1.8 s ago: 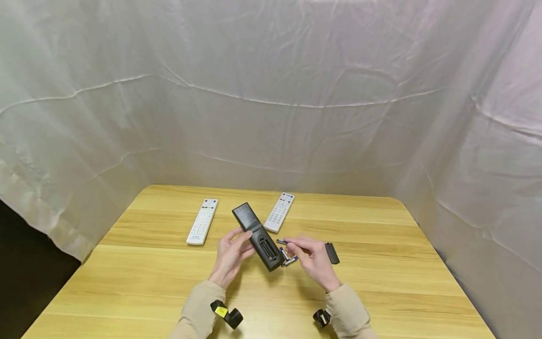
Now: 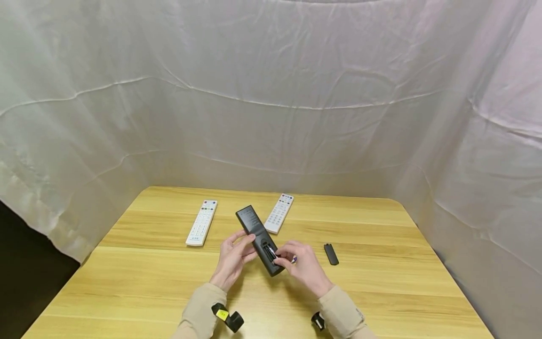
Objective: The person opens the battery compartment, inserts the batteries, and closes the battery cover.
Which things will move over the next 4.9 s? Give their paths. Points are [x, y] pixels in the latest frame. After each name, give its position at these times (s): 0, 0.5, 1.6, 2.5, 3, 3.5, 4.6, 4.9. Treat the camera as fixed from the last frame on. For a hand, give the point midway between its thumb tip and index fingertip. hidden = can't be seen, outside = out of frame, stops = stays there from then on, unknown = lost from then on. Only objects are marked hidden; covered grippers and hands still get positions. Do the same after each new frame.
right hand: [276, 259] [277, 260] [281, 262] [286, 251] [291, 251] [290, 260] [292, 266] [295, 268]

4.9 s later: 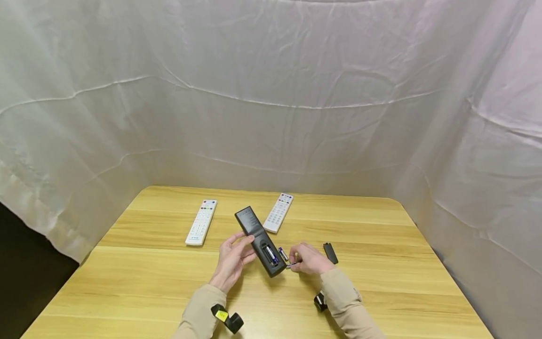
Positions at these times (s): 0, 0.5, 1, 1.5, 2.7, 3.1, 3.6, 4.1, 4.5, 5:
silver and blue battery: [294, 264] [291, 258] [293, 245] [294, 242] [292, 237] [290, 240] [281, 243] [274, 249] stops
right hand: [295, 267] [294, 261] [293, 246] [293, 242] [292, 237] [289, 236] [282, 241] [274, 246] [271, 249] [270, 252]

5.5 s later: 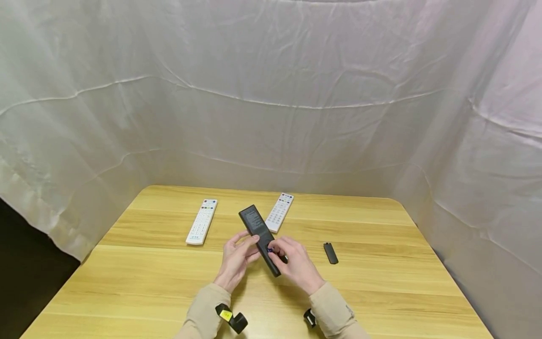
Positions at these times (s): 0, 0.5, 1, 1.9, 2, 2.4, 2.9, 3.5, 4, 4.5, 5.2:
right hand: [271, 253] [271, 254] [272, 253] [272, 253] [271, 253] [268, 253] [271, 253] [283, 250] [323, 243] [325, 245] [327, 247]

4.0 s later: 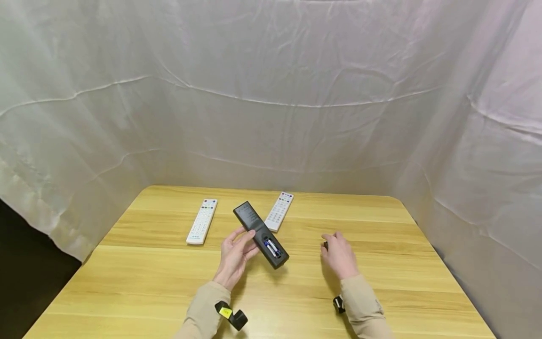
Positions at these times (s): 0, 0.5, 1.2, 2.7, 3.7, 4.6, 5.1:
black battery cover: [326, 246] [326, 246] [326, 246] [324, 243] [310, 240] [280, 243] [279, 248]
right hand: [323, 242] [325, 243] [326, 245] [323, 241] [309, 238] [280, 242] [276, 245]

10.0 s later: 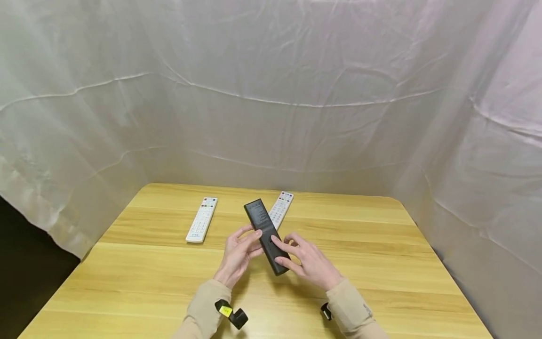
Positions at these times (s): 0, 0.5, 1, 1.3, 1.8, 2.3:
black remote control: [268, 236] [268, 236] [268, 236] [265, 237] [257, 236] [243, 229]
left hand: [261, 228] [261, 229] [262, 231] [261, 229] [251, 223] [244, 216]
right hand: [276, 248] [277, 248] [282, 244] [285, 243] [288, 242] [290, 241]

